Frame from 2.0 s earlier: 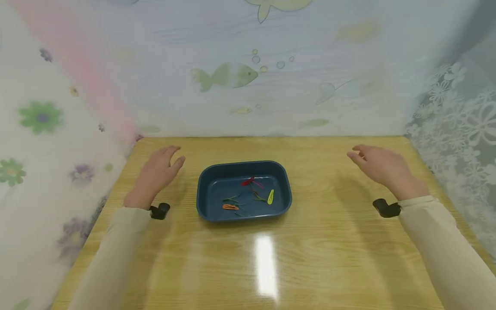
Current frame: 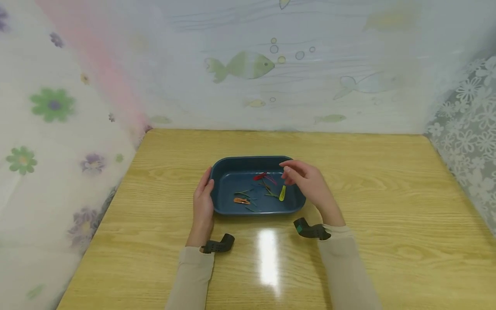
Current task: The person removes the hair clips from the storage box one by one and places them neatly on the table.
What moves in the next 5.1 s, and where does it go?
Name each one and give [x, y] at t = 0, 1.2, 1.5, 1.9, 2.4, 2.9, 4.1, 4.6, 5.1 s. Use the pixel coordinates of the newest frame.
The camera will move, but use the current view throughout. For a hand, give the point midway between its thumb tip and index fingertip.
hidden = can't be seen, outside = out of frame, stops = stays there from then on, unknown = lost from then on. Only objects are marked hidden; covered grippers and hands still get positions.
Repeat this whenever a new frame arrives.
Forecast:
light green hair clip: [248, 208] [248, 208] [248, 208] [249, 208] [244, 209] [240, 207] [268, 182] [289, 168] [303, 159]
right hand: [280, 167] [245, 201] [244, 204] [249, 209] [247, 210] [243, 210] [271, 184] [291, 170] [305, 161]

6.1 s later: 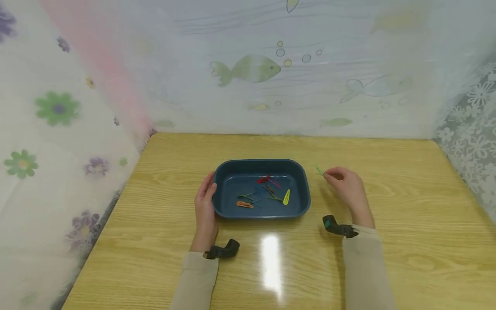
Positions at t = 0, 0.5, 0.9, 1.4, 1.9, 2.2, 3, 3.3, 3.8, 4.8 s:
light green hair clip: [321, 172] [322, 178] [323, 180] [322, 182] [322, 184] [325, 187] stops
right hand: [322, 173] [324, 179] [325, 181] [324, 184] [323, 183] [325, 177] [319, 172] [313, 171] [304, 172] [284, 184]

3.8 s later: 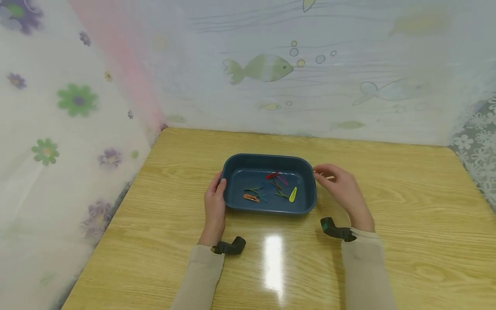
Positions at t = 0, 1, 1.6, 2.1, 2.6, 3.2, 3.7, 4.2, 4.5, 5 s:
yellow hair clip: [293, 195] [293, 195] [290, 197] [290, 197] hidden hidden [286, 188] [292, 183] [296, 180] [301, 178]
right hand: [312, 173] [291, 183] [289, 189] [289, 194] [289, 196] [285, 196] [285, 190] [289, 182] [292, 178] [298, 175]

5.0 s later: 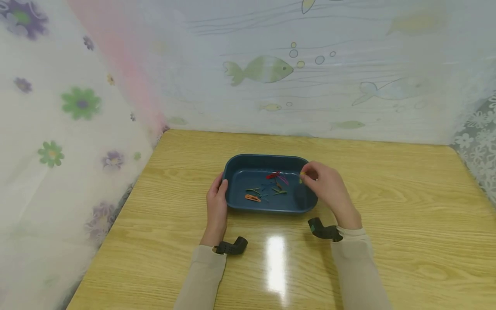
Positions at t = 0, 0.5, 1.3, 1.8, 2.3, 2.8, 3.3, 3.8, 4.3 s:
yellow hair clip: [301, 178] [309, 175] [325, 170] [329, 171] [330, 175] [333, 176] [335, 178] stops
right hand: [298, 175] [307, 171] [325, 169] [331, 169] [333, 173] [335, 174] [338, 176] [340, 178] [341, 180]

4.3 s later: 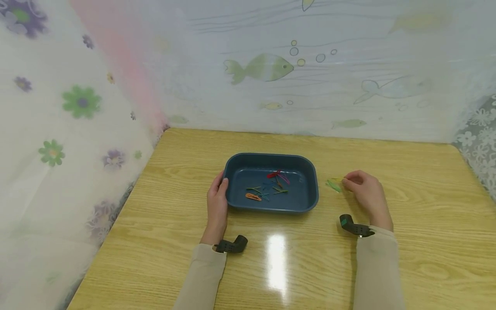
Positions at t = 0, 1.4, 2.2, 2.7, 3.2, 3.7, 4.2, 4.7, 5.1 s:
right hand: [342, 178] [340, 182] [342, 168] [335, 166] [319, 166] [304, 167] [290, 173] [281, 182] [279, 188]

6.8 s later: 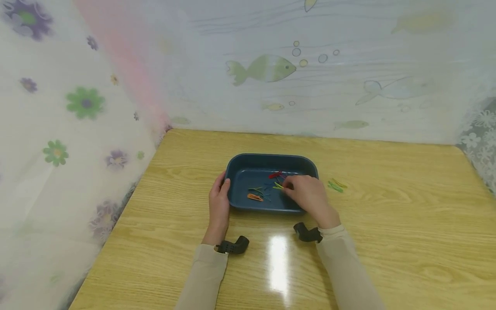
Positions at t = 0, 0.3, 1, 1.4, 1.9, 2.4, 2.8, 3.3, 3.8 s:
yellow-green hair clip: [279, 187] [280, 185] [285, 176] [293, 172] [300, 168] [308, 166] [319, 164] [327, 165] [329, 168]
right hand: [281, 190] [281, 187] [287, 180] [295, 175] [302, 171] [311, 168] [320, 167] [328, 167] [330, 168]

